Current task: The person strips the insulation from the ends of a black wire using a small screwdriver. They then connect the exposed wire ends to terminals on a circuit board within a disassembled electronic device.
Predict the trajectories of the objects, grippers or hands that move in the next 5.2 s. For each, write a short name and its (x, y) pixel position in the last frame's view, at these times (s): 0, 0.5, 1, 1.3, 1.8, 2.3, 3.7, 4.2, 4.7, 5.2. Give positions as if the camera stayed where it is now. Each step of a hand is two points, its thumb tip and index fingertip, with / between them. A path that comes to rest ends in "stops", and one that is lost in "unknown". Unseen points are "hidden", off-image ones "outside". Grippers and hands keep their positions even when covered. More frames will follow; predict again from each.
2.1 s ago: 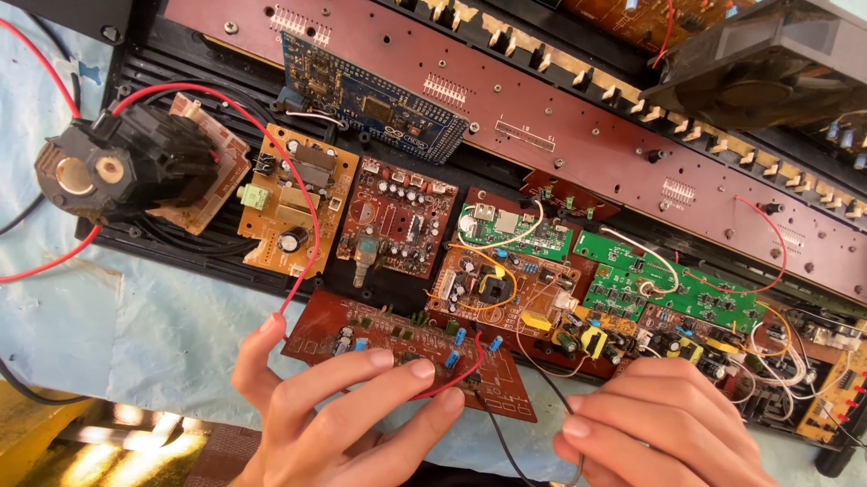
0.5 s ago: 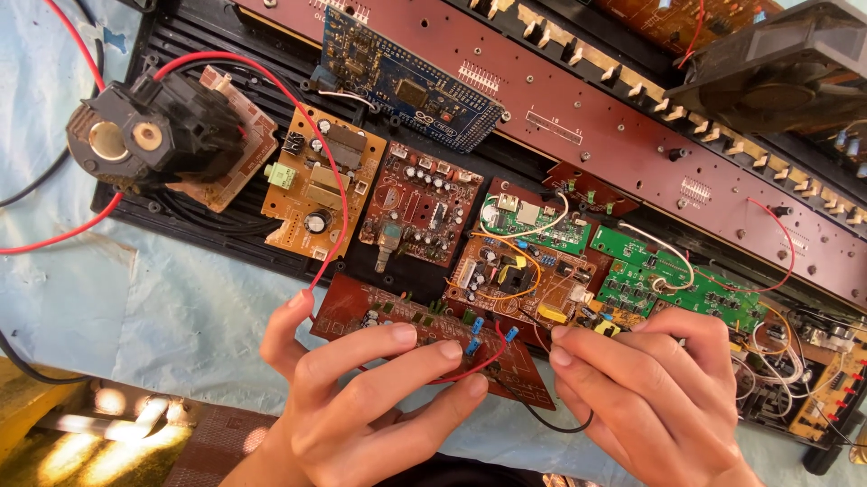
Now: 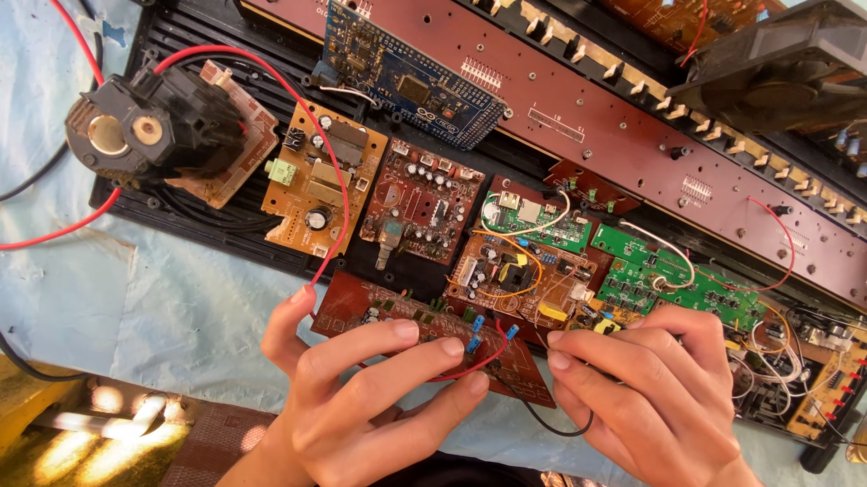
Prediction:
thin black wire: (573, 434) (575, 426) (579, 420) (579, 420) (584, 421) (611, 428) (606, 434) (608, 423) (607, 385) (608, 380)
left hand: (471, 378)/(484, 384) (470, 378)/(486, 385) (470, 379)/(486, 387) (469, 383)/(487, 388) (472, 381)/(485, 387) (474, 374)/(486, 383) (474, 360)/(489, 377) stops
right hand: (557, 354)/(559, 362) (553, 343)/(556, 351) (570, 337)/(565, 339) (569, 334)/(558, 340) (568, 335)/(559, 343) (614, 325)/(609, 348) (630, 359)/(645, 378) (603, 338)/(637, 357) (577, 306)/(603, 307) (571, 304)/(592, 302)

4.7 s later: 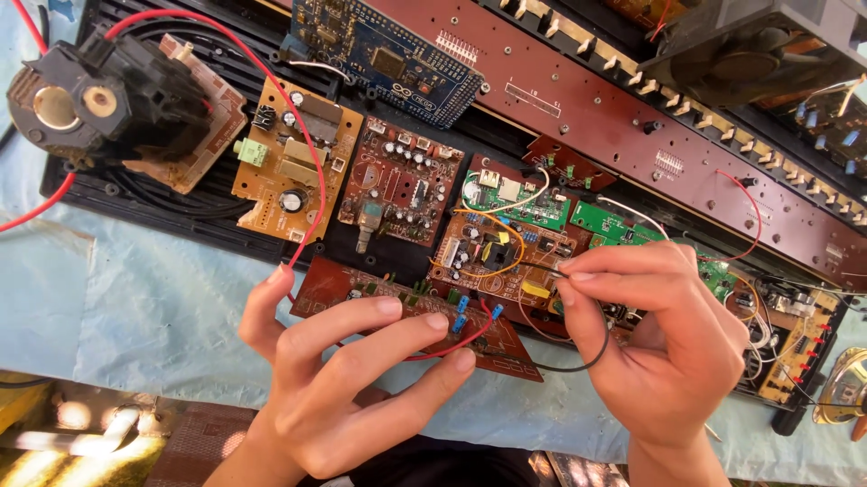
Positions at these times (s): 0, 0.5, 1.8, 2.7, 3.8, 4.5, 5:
thin black wire: (591, 363) (591, 357) (603, 404) (598, 376) (569, 367) (564, 361) (559, 368)
long brown circuit board with blue capacitors: (417, 317) (417, 318) (420, 311) (444, 333) (468, 342) (448, 339) (439, 342)
left hand: (454, 347)/(469, 361) (455, 345)/(464, 357) (453, 347)/(469, 352) (480, 363)/(483, 352) (518, 383)/(547, 382) (505, 381)/(535, 380) (503, 383)/(532, 380)
right hand: (559, 286)/(584, 285) (553, 284)/(573, 280) (636, 338)/(643, 364) (633, 347)/(643, 357) (608, 345)/(615, 342) (600, 334)/(606, 338) (605, 338)/(610, 346)

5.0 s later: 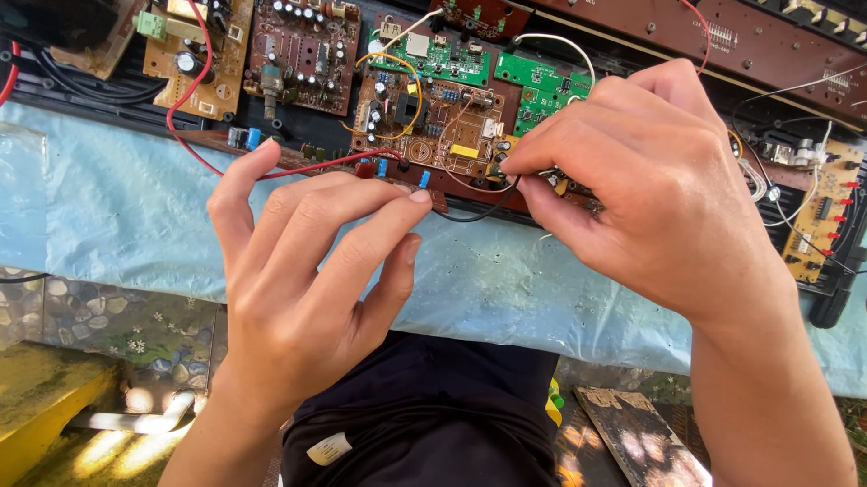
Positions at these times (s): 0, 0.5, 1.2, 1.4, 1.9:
right hand: (532, 180)/(526, 176) (513, 181)/(504, 173) (505, 186)/(495, 182) (510, 179)/(500, 172) (507, 167)/(518, 173)

